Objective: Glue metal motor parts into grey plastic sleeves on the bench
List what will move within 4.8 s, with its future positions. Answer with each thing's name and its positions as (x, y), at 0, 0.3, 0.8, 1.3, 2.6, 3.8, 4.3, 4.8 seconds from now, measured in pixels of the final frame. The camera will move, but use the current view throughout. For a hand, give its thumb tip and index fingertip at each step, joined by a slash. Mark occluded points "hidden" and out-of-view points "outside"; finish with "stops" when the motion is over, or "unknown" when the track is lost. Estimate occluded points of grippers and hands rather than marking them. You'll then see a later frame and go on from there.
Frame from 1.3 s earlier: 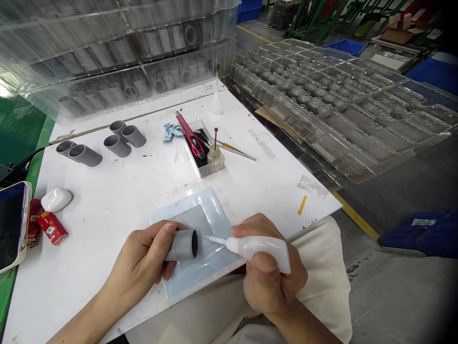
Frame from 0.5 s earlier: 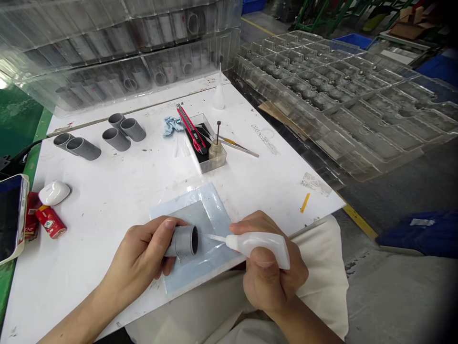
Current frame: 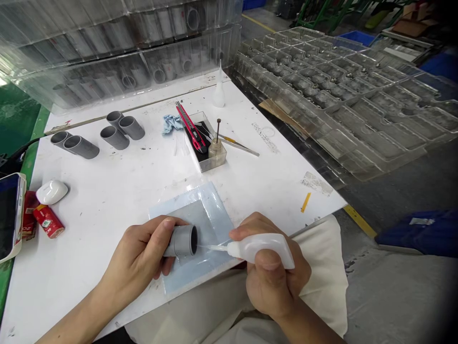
grey plastic sleeve with red mark: (182, 241) (186, 230) (179, 228) (178, 232) (174, 235) (175, 234) (177, 229) (176, 230)
white glue bottle with long nozzle: (261, 249) (285, 238) (271, 247) (264, 246) (275, 249) (253, 232) (271, 233) (266, 231)
left hand: (175, 214)/(185, 229) (183, 228)/(182, 211) (179, 232)/(175, 215) (173, 225)/(177, 215) (176, 237)/(172, 241) (175, 240)/(171, 239) (177, 236)/(174, 212) (177, 237)/(174, 215)
right hand: (257, 251)/(238, 235) (303, 239)/(260, 229) (256, 253)/(246, 227) (251, 248)/(240, 230) (269, 252)/(246, 236) (247, 232)/(231, 225) (274, 234)/(245, 227) (265, 229)/(239, 226)

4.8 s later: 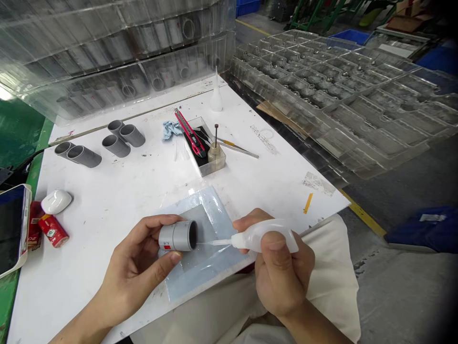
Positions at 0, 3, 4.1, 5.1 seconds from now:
white glue bottle with long nozzle: (266, 235) (250, 128) stops
small metal motor part: hidden (276, 201) (210, 237) (205, 241)
left hand: (179, 243)/(176, 221) (178, 242)/(174, 217) (182, 246)/(181, 221) (184, 250)/(185, 224)
right hand: (266, 234)/(240, 231) (284, 205)/(271, 195) (217, 241)/(211, 230) (213, 248)/(206, 236)

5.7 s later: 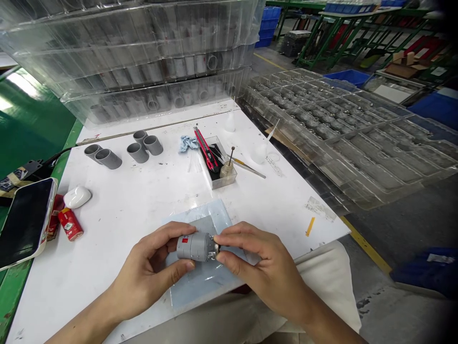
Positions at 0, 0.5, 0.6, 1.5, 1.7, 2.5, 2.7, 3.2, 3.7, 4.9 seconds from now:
grey plastic sleeve with red mark: (193, 247) (181, 228) (181, 223) (197, 227) (198, 225) (197, 225) (198, 226) (202, 233) (205, 239) (206, 236)
small metal motor part: (213, 248) (201, 225) (201, 221) (197, 227) (197, 226) (196, 226) (197, 226) (202, 231) (205, 238) (205, 234)
thin metal applicator rod with dark knob: (231, 157) (231, 157) (231, 157) (225, 162) (255, 142) (205, 214) (209, 215) (238, 152) (266, 196) (261, 157)
left hand: (193, 258)/(196, 232) (184, 236)/(174, 212) (185, 230)/(177, 207) (193, 238)/(197, 213) (193, 238)/(199, 210) (194, 238)/(198, 209) (196, 238)/(198, 209) (196, 243)/(203, 217) (194, 248)/(209, 222) (196, 245)/(208, 219)
right hand: (219, 255)/(212, 242) (208, 242)/(201, 220) (206, 244)/(201, 217) (229, 159)/(228, 160) (253, 149)/(250, 144) (206, 215)/(196, 210) (217, 220)/(205, 214) (237, 149)/(236, 152) (276, 198)/(264, 187) (265, 148)/(262, 152)

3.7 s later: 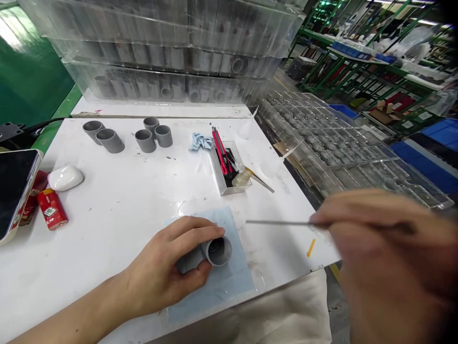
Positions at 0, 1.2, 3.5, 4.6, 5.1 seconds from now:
grey plastic sleeve with red mark: (110, 140) (110, 140) hidden (200, 249) (197, 252)
white glue bottle with long nozzle: (273, 167) (273, 167) (324, 238) (340, 289) (324, 296)
thin metal applicator rod with dark knob: (322, 225) (312, 178) (249, 168) stops
right hand: (331, 228)/(330, 216) (318, 170)/(316, 173) (317, 243)/(316, 220) (336, 288)/(297, 262) (313, 298)/(292, 267)

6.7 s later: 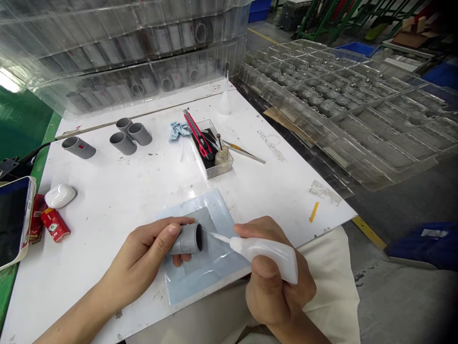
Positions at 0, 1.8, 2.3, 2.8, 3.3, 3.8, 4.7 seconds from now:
white glue bottle with long nozzle: (266, 256) hidden hidden hidden (283, 252) (271, 251) (279, 247)
left hand: (183, 220)/(196, 223) (184, 227)/(195, 226) (183, 231)/(196, 226) (170, 224)/(182, 222) (186, 245)/(185, 221) (189, 246)/(192, 222) (188, 246)/(192, 223)

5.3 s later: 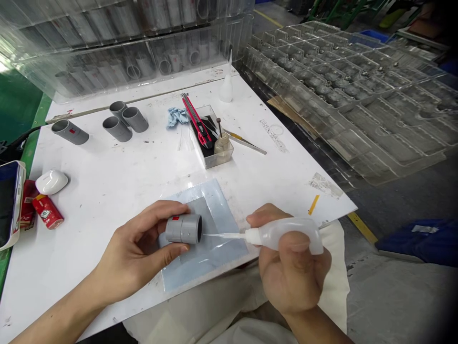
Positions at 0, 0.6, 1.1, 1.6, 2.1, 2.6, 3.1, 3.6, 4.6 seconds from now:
grey plastic sleeve with red mark: (184, 228) (178, 234) (172, 235) (179, 231) stops
white glue bottle with long nozzle: (285, 234) (271, 243) (271, 241) (280, 238) (256, 232) (256, 228) (279, 229) (266, 229) (263, 224)
left hand: (185, 243)/(186, 211) (176, 243)/(169, 240) (175, 238)/(162, 248) (175, 239)/(171, 258) (174, 238)/(173, 259) (175, 239)/(171, 259) (180, 239)/(176, 231) stops
right hand: (287, 236)/(256, 224) (259, 245)/(240, 233) (271, 240)/(242, 234) (273, 233)/(249, 228) (241, 227)/(226, 230) (244, 224)/(228, 229) (281, 221)/(246, 225) (259, 225)/(234, 225) (255, 218)/(235, 218)

